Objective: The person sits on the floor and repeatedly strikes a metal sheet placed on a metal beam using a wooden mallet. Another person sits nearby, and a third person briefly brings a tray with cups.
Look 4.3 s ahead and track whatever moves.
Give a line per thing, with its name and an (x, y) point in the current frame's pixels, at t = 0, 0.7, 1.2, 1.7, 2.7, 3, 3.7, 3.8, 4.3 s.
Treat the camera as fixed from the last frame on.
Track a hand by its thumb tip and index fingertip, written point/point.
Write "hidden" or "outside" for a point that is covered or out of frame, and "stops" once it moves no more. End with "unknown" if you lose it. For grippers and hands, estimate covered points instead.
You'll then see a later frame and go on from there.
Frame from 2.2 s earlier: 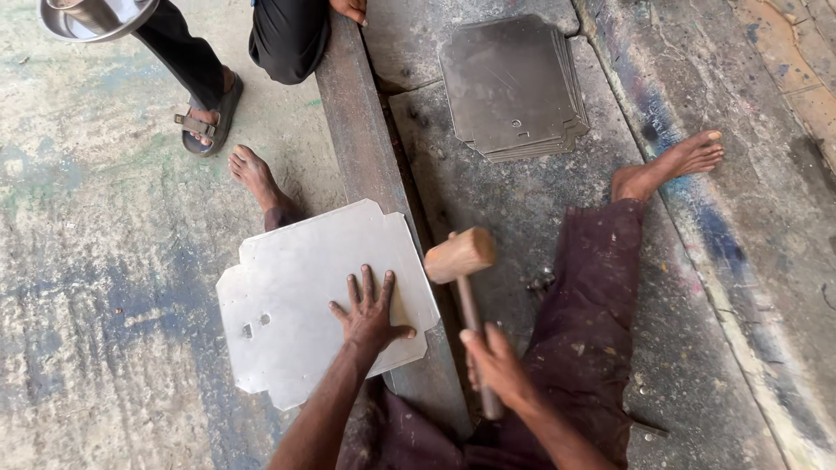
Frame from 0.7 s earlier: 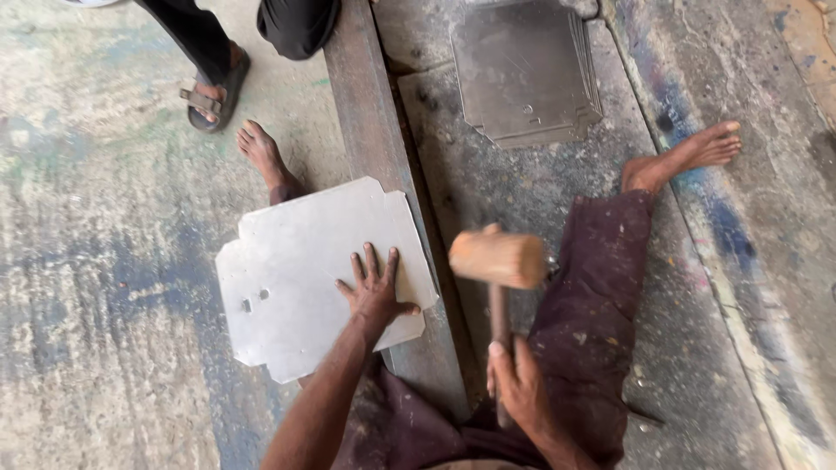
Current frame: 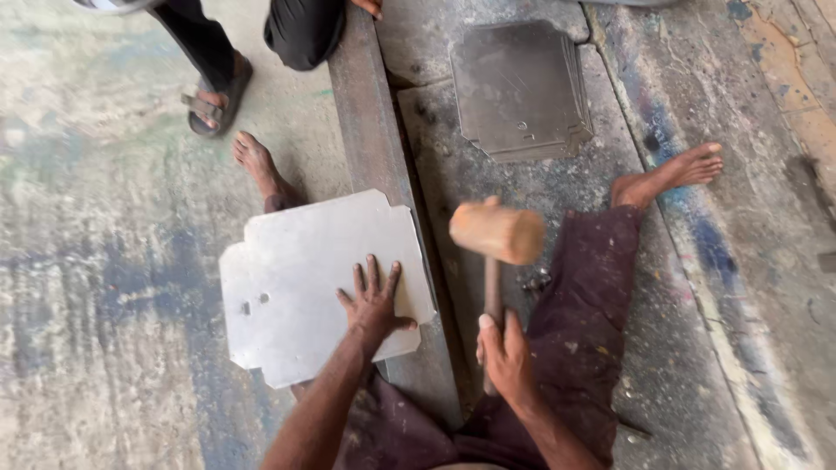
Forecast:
wooden mallet: (496, 240) (507, 198) (422, 207) (491, 204) (525, 278) (510, 255) (417, 209) (431, 181) (660, 98)
right hand: (473, 321)/(474, 325) (470, 276)/(468, 282) (446, 270)/(459, 269) (471, 288)/(473, 295) (499, 348)/(501, 353) (497, 334)/(498, 337) (450, 267)/(456, 279) (448, 258)/(454, 270) (498, 223)/(491, 220)

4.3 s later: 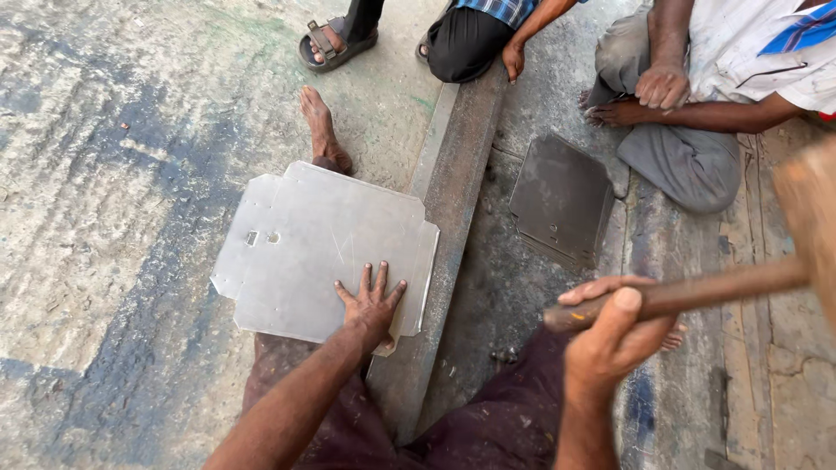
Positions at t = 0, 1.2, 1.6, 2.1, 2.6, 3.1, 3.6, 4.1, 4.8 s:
wooden mallet: (777, 275) (573, 179) (528, 203) (620, 194) (771, 255) (722, 349) (463, 280) (490, 279) (619, 376)
right hand: (589, 292)/(579, 286) (521, 278)/(515, 290) (507, 289)/(503, 303) (529, 300)/(525, 309) (562, 320)/(555, 317) (535, 327)/(524, 332) (484, 346)/(482, 356) (488, 359)/(483, 370) (529, 388)/(517, 383)

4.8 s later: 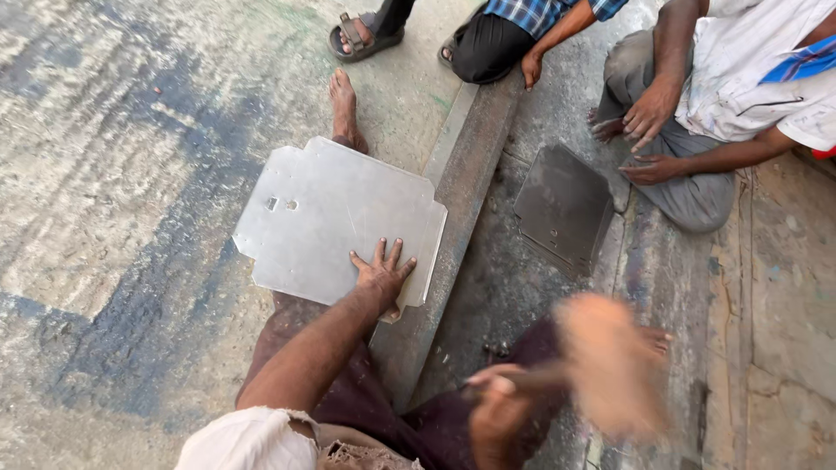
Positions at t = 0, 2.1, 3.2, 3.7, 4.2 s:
wooden mallet: (604, 368) (472, 342) (484, 327) (473, 326) (487, 353)
light silver notched metal sheet: (341, 226) (414, 185) (363, 236) stops
left hand: (388, 320)/(414, 258) (411, 239)/(467, 227) (405, 324)/(437, 264) stops
right hand: (519, 373)/(508, 369) (442, 390)/(444, 399) (453, 396)/(450, 400) (436, 397)/(438, 398) (442, 417)/(445, 417)

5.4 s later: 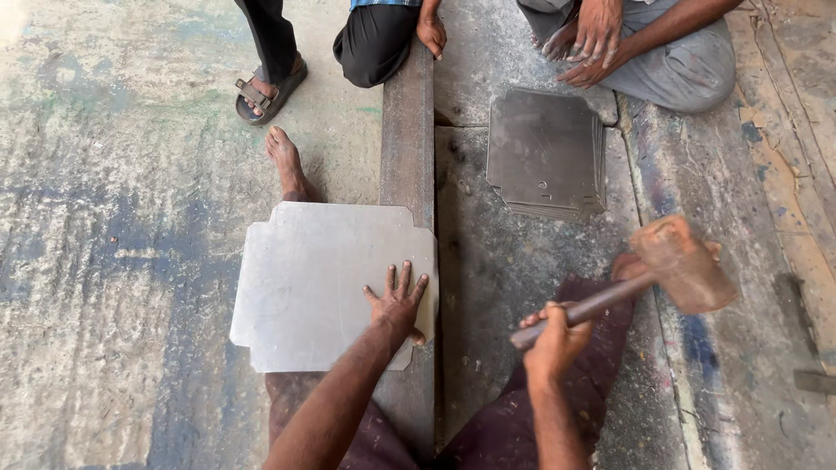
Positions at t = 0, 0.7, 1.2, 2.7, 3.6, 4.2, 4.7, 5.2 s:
wooden mallet: (673, 268) (498, 245) (511, 286) (472, 256) (467, 339) (489, 364) (496, 360) (476, 319)
light silver notched metal sheet: (333, 287) (331, 287) (331, 287) (330, 287) (332, 286) (345, 275) (346, 304) (341, 301)
left hand: (421, 349)/(425, 276) (420, 347)/(426, 273) (419, 347)/(423, 273) (419, 348)/(423, 274) (420, 348)/(422, 276) (311, 344)/(387, 315) (385, 255)/(393, 179) (404, 380)/(396, 306)
right hand: (540, 307)/(552, 304) (481, 314)/(486, 315) (493, 370)/(499, 364) (480, 320)/(482, 322) (476, 424)/(479, 418) (473, 420)/(475, 418) (473, 418)/(475, 416) (473, 410)/(479, 399)

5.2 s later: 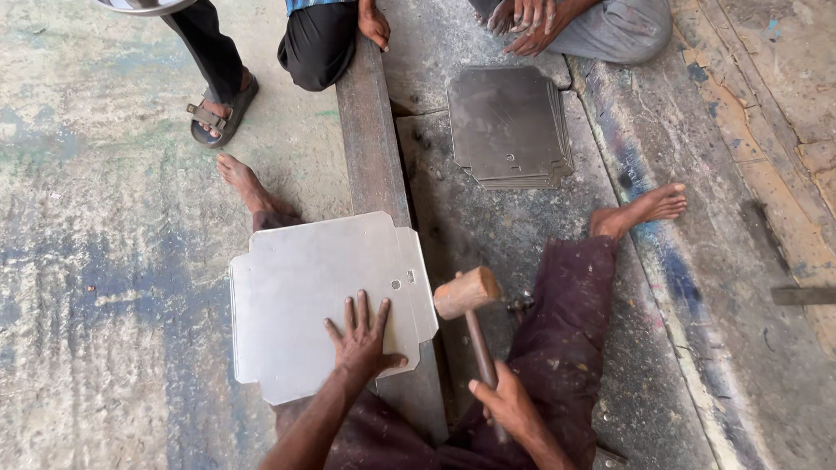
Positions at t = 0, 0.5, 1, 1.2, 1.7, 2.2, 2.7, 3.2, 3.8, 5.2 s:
wooden mallet: (466, 298) (462, 283) (472, 288) (562, 302) (461, 310) (555, 302) (433, 258) (445, 263) (482, 233) (459, 270)
left hand: (407, 370)/(387, 300) (397, 380)/(382, 308) (393, 372)/(377, 301) (396, 377)/(380, 305) (395, 371)/(380, 300) (395, 374)/(383, 302) (391, 374)/(379, 304) (390, 382)/(381, 313) (390, 375)/(386, 307) (397, 360)/(395, 294)
right hand: (478, 385)/(483, 374) (472, 364)/(477, 353) (472, 377)/(475, 381) (497, 375)/(492, 382) (472, 396)/(472, 409) (489, 365)/(483, 370) (456, 329)/(455, 338) (451, 330)/(448, 339) (461, 293)/(458, 301) (469, 341)/(470, 343)

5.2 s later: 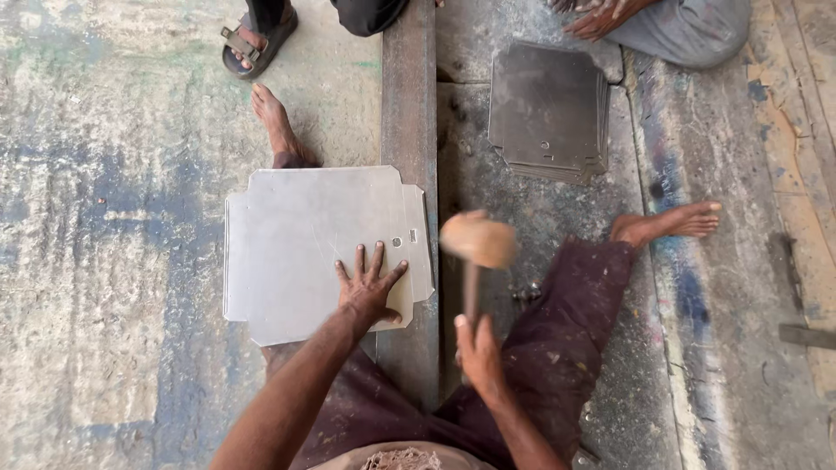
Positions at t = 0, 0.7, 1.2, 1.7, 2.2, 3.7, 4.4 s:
wooden mallet: (477, 248) (457, 277) (535, 220) (450, 181) (558, 98) (522, 175) (676, 54)
light silver notched metal sheet: (328, 255) (327, 251) (327, 251) (325, 255) (312, 266) (314, 258) (313, 258)
right hand: (475, 319)/(474, 322) (469, 351)/(479, 351) (475, 294)/(476, 302) (453, 258)/(460, 269) (484, 235)/(489, 230) (464, 239)/(471, 242) (549, 244)/(547, 239)

